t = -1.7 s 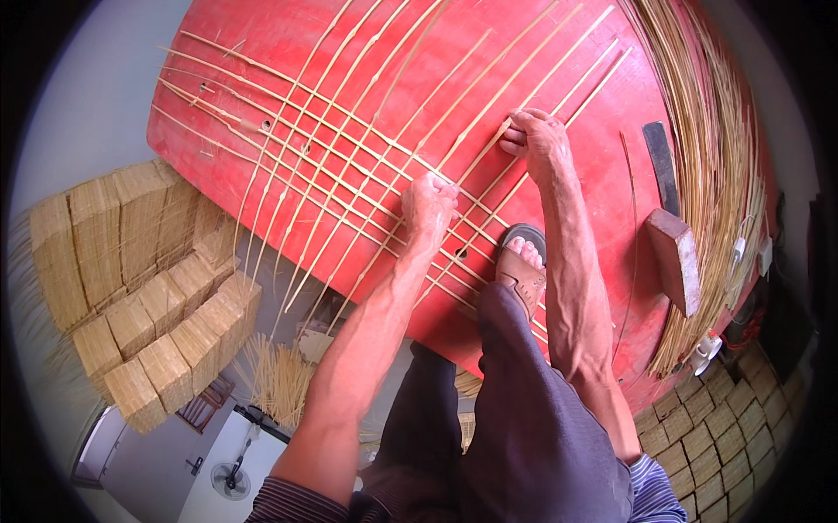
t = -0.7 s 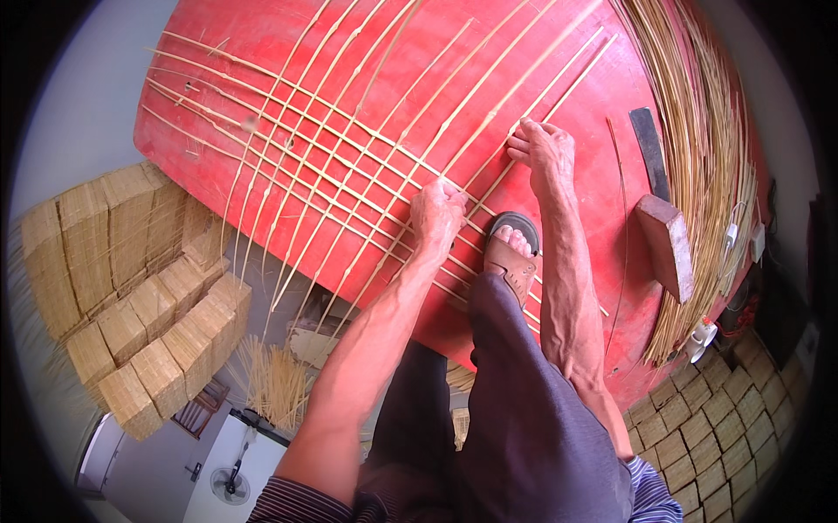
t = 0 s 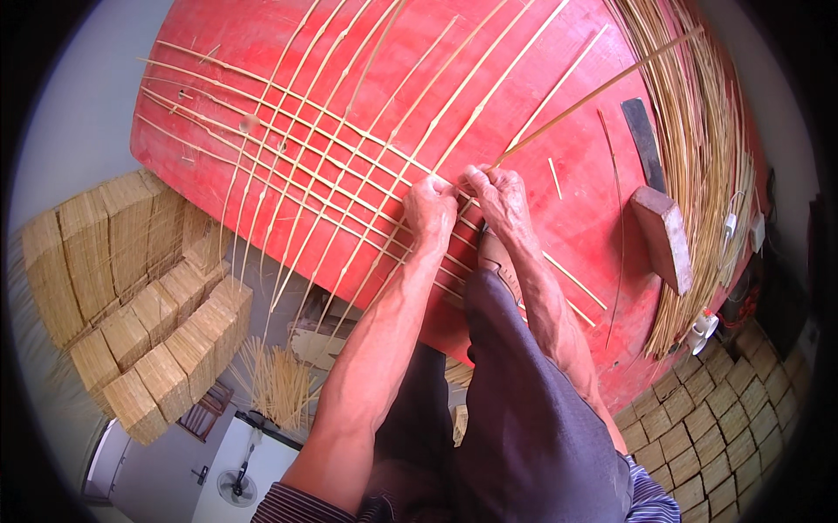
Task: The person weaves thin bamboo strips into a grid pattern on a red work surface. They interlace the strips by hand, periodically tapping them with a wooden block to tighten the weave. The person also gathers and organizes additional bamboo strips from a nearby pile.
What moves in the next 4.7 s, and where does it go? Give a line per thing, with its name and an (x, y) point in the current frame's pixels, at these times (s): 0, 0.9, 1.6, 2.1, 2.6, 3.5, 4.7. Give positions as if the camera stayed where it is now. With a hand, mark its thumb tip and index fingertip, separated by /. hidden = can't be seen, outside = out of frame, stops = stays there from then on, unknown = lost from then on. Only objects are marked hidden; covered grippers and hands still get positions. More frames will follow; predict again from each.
thin bamboo strip: (422, 187) (422, 187) (422, 187) (422, 187) (396, 190) (414, 203) (407, 215)
thin bamboo strip: (458, 191) (431, 218) (431, 218) (433, 217) (419, 239) stops
thin bamboo strip: (461, 214) (432, 249) (435, 247) (415, 251) stops
left hand: (450, 186)/(446, 193) (413, 249)/(403, 243) (409, 242)/(403, 242) (410, 240)/(405, 241) (367, 225)/(361, 221) (387, 242)/(381, 237) (385, 241)/(380, 239)
right hand: (470, 168)/(465, 180) (461, 195)/(463, 206) (461, 193)/(467, 210) (454, 192)/(465, 206) (417, 171)/(425, 188) (438, 179)/(444, 196) (455, 179)/(456, 186)

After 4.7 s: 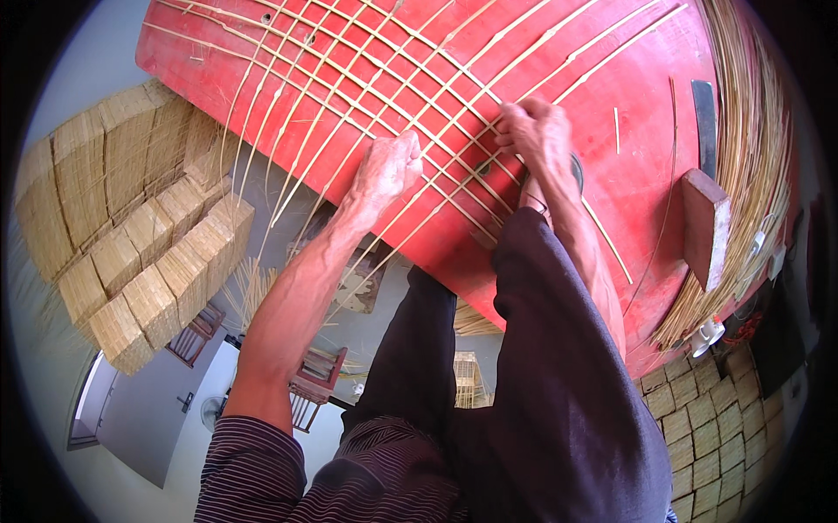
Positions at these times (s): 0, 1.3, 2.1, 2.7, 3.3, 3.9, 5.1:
thin bamboo strip: (512, 153) (523, 127) (521, 127) (525, 126) (527, 129) (460, 193) (454, 197)
left hand: (416, 159)/(411, 156) (514, 122)/(507, 132) (514, 127)/(510, 133) (518, 129)/(510, 134) (519, 124)/(513, 129) (402, 253)/(387, 241) (441, 217)/(443, 217)
right hand: (509, 104)/(507, 113) (592, 81)/(582, 78) (589, 78)/(579, 78) (554, 97)/(540, 107) (549, 122)/(539, 120) (462, 198)/(470, 194) (457, 197)/(471, 190)

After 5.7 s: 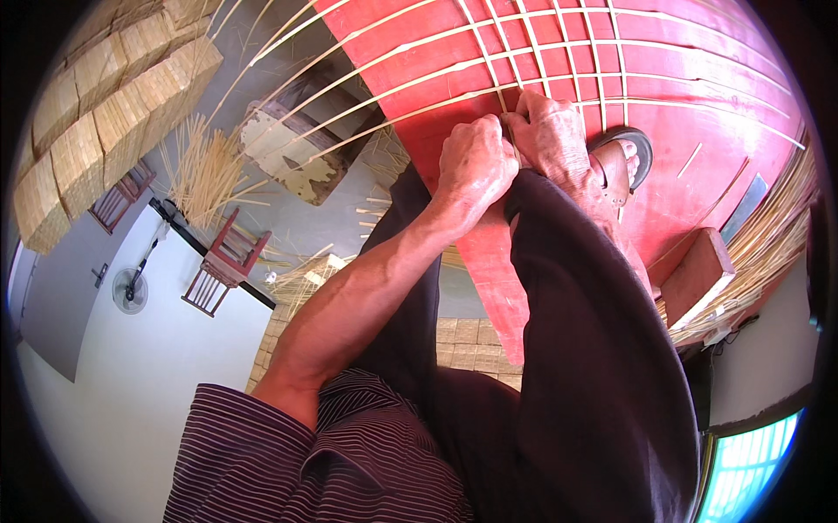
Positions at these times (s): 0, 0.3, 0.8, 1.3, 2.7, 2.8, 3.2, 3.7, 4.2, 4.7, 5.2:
thin bamboo strip: (520, 51) (520, 51) (520, 51) (520, 51) (520, 51) (520, 51) (520, 51) (475, 38) stops
thin bamboo strip: (524, 84) (524, 84) (495, 93) (497, 94) (486, 71) (487, 73) (486, 69) (509, 69) stops
left hand: (495, 140)/(489, 142) (441, 123)/(428, 108) (456, 122)/(444, 110) (488, 113)/(481, 119) (472, 82)/(458, 90) (475, 81)/(461, 91) (402, 72)/(391, 69) (417, 69)/(399, 60) (455, 52)/(444, 63) (465, 54)/(455, 64) (422, 53)/(405, 47)
right hand: (504, 116)/(522, 117) (499, 106)/(516, 107) (498, 93)/(515, 95) (497, 95)/(514, 96) (494, 62)/(502, 59) (493, 62)/(501, 60) (480, 51)/(498, 47) (479, 32)/(490, 27) (486, 30)/(490, 27) (480, 34)/(491, 29) (471, 22)/(488, 27)

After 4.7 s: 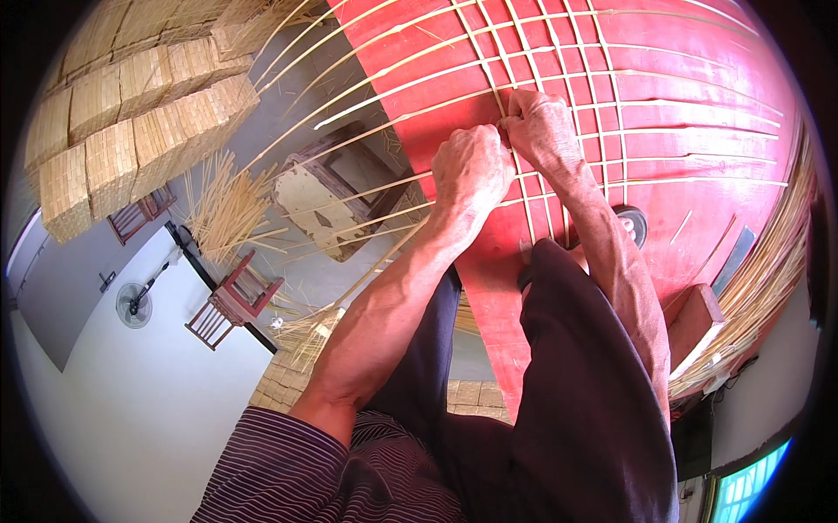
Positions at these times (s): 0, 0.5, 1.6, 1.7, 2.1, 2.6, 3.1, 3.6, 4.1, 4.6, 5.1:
rectangular block: (695, 324) (695, 324) (695, 324) (695, 324) (695, 324) (695, 328) (691, 335) (647, 153) (544, 19) (539, 30) (539, 30)
thin bamboo strip: (501, 126) (497, 123) (534, 116) stops
left hand: (495, 144)/(486, 152) (459, 140)/(444, 131) (476, 103)/(464, 106) (478, 102)/(469, 109) (461, 109)/(452, 106) (483, 135)/(480, 134) (498, 143)/(497, 142) (494, 144)/(493, 139) (509, 140)/(507, 139) (510, 108)/(504, 80) (505, 109)/(502, 87)
right hand: (507, 124)/(517, 120) (501, 113)/(514, 118) (496, 87)/(510, 83) (495, 86)/(511, 81) (471, 83)/(483, 81) (702, 328)/(722, 329) (682, 349)/(701, 346) (640, 163)/(674, 176) (531, 16)/(578, 15) (592, 69)/(593, 85) (580, 70)/(591, 87)

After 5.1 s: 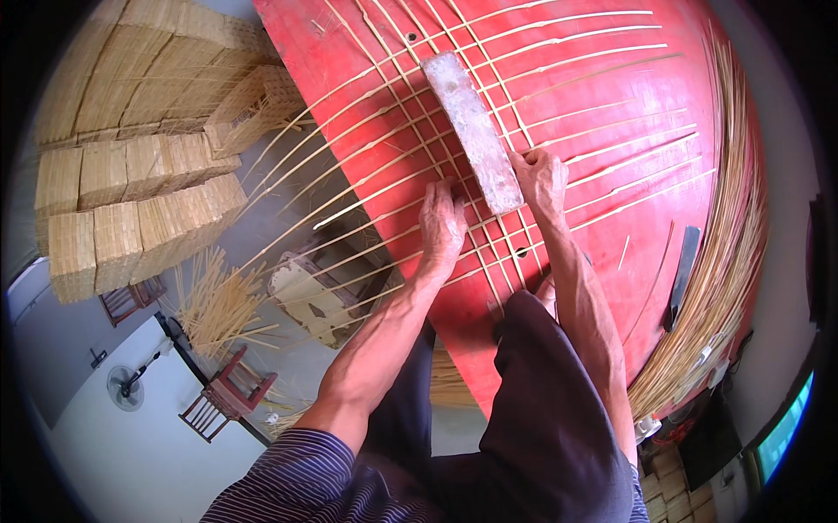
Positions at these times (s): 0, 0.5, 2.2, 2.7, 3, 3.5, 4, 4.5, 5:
thin bamboo strip: (501, 260) (501, 260) (516, 240) (514, 244) (515, 243) (508, 251) stops
left hand: (458, 198)/(454, 181) (461, 199)/(456, 181) (483, 255)/(478, 250) (483, 255)/(477, 251) (479, 253)/(473, 247) (481, 256)/(479, 247) (481, 251)/(476, 245) stops
right hand: (511, 153)/(524, 163) (511, 155)/(520, 164) (552, 229)/(552, 246) (553, 231)/(552, 244) (553, 230)/(552, 244) (500, 311)/(507, 309) (496, 306)/(503, 304) (498, 304)/(502, 304) (473, 277)/(471, 282)

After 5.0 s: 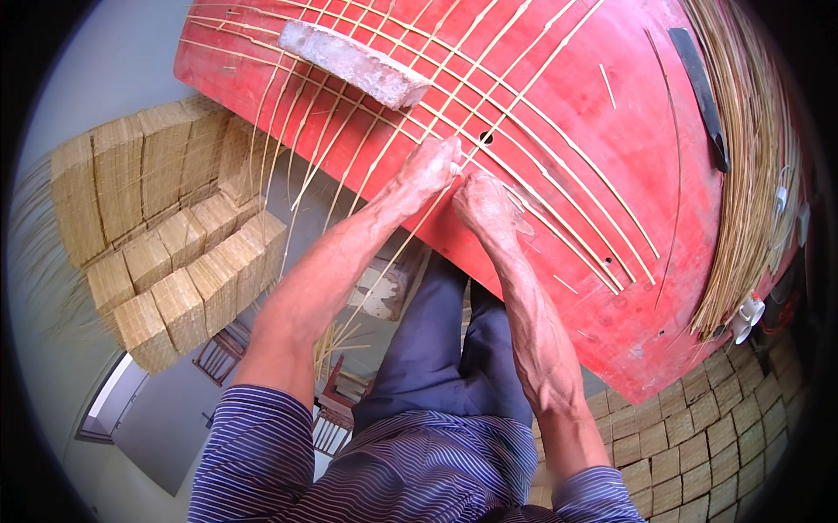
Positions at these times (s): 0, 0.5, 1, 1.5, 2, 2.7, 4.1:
left hand: (457, 166)/(450, 155) (467, 160)/(451, 161) (468, 157)/(448, 161) (469, 156)/(453, 162) (481, 141)/(468, 141) (478, 136)/(470, 140) (489, 128)/(470, 141)
right hand: (465, 190)/(469, 197) (493, 187)/(501, 188) (490, 176)/(497, 184) (475, 173)/(482, 181) (506, 167)/(509, 168) (485, 157)/(488, 162) (492, 141)/(495, 145)

